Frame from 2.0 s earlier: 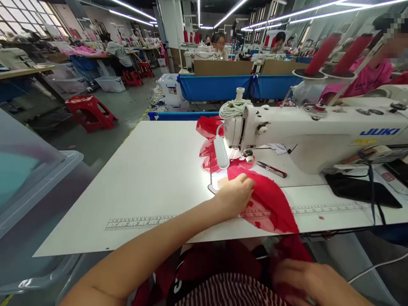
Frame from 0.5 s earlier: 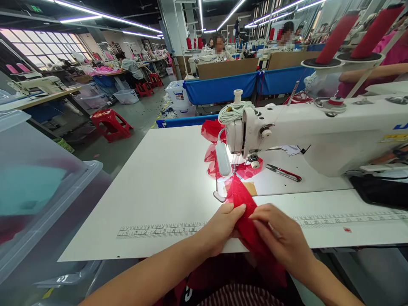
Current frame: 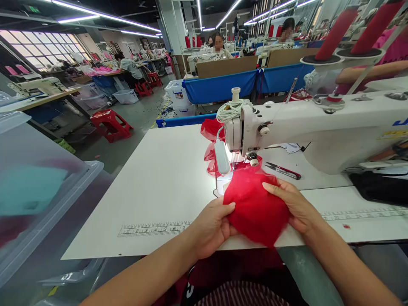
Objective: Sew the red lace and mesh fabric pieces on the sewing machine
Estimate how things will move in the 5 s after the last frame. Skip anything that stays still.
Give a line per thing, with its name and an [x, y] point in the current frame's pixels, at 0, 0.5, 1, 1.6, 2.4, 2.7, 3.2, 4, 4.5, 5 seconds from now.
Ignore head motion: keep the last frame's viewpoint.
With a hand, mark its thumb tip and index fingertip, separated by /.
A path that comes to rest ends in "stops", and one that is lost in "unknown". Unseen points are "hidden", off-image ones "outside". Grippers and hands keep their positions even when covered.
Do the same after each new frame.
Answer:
red lace and mesh fabric piece: [256, 207] [243, 223] [247, 221] [251, 214] [241, 212] [249, 214] stops
left hand: [242, 207]/[247, 204] [251, 189]/[240, 197] [247, 192]/[241, 199] [236, 203]/[244, 201] [213, 183]/[218, 190] [238, 188]/[232, 193] [232, 186]/[234, 178] [231, 187]/[232, 183] stops
right hand: [262, 182]/[255, 183] [252, 208]/[244, 207] [250, 198]/[249, 203] [250, 178]/[249, 172] [248, 194]/[236, 189] [252, 193]/[238, 189] [253, 192]/[241, 188] [252, 189]/[240, 186] [251, 187]/[240, 184] [251, 185]/[239, 182]

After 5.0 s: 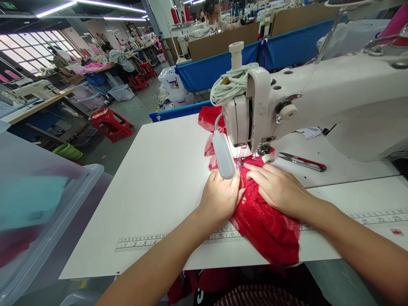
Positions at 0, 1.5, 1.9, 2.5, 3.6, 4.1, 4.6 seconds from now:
red lace and mesh fabric piece: [265, 219] [269, 213] [267, 209] [266, 209] [261, 202] [257, 197] [251, 195]
red sheer fabric panel: [209, 118] [209, 118] [209, 118] [209, 118] [209, 118] [209, 118] [203, 111]
left hand: [241, 186]/[238, 178] [258, 216]/[246, 181] [256, 206]/[242, 176] [256, 205]/[246, 187] [253, 204]/[243, 175] [236, 182]/[233, 174] [215, 126]/[212, 116]
right hand: [263, 183]/[248, 179] [268, 182]/[254, 184] [263, 176]/[251, 178] [267, 183]/[255, 189] [260, 177]/[251, 176] [264, 170]/[263, 183] [265, 166]/[260, 178]

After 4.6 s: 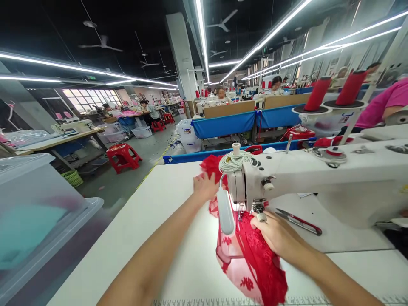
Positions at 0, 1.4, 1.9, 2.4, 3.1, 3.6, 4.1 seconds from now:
red lace and mesh fabric piece: [252, 257] [259, 244] [256, 242] [253, 244] [252, 245] [255, 245] [253, 236]
left hand: [221, 177]/[219, 169] [258, 267]/[255, 289] [251, 263]/[253, 282] [261, 287]/[275, 297] [253, 277]/[251, 269] [239, 254]/[240, 259] [243, 231]/[239, 247]

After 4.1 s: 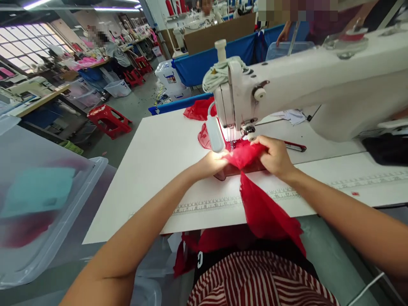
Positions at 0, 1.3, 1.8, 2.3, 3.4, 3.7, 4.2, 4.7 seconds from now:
red lace and mesh fabric piece: [241, 157] [242, 161] [242, 146] [245, 157] [244, 167] stops
left hand: [232, 155]/[229, 167] [223, 159]/[228, 163] unknown
right hand: [258, 151]/[250, 150] [249, 155]/[247, 156] [260, 134]/[254, 138] [255, 152]/[247, 154] [251, 159]/[240, 158] [253, 159]/[242, 159] [250, 159]/[249, 162] [249, 157]/[251, 164]

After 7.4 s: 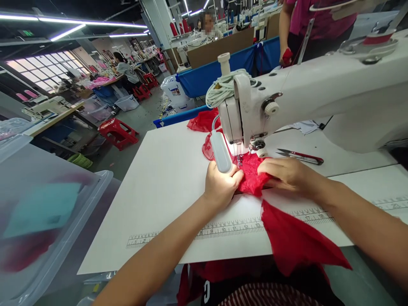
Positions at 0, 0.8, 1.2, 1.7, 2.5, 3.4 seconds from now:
left hand: [234, 172]/[238, 177] [257, 202]/[244, 180] [260, 202]/[244, 180] [257, 197]/[243, 176] [257, 200]/[242, 173] [236, 176]/[245, 180]
right hand: [261, 178]/[262, 181] [269, 181]/[253, 181] [268, 182]/[251, 180] [264, 178]/[249, 173] [266, 176]/[255, 178] [261, 179]/[248, 171]

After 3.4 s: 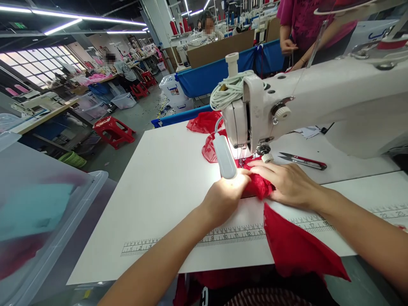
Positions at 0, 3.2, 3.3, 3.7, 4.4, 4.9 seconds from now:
red lace and mesh fabric piece: [256, 180] [250, 173] stops
left hand: [240, 181]/[248, 184] [240, 179]/[239, 185] [239, 182]/[241, 187] [260, 203]/[246, 187] [261, 202]/[248, 182] [259, 199]/[246, 176]
right hand: [264, 184]/[251, 175] [263, 182]/[248, 176] [265, 183]/[252, 184] [269, 181]/[261, 189] [270, 179]/[263, 188] [271, 176]/[263, 181]

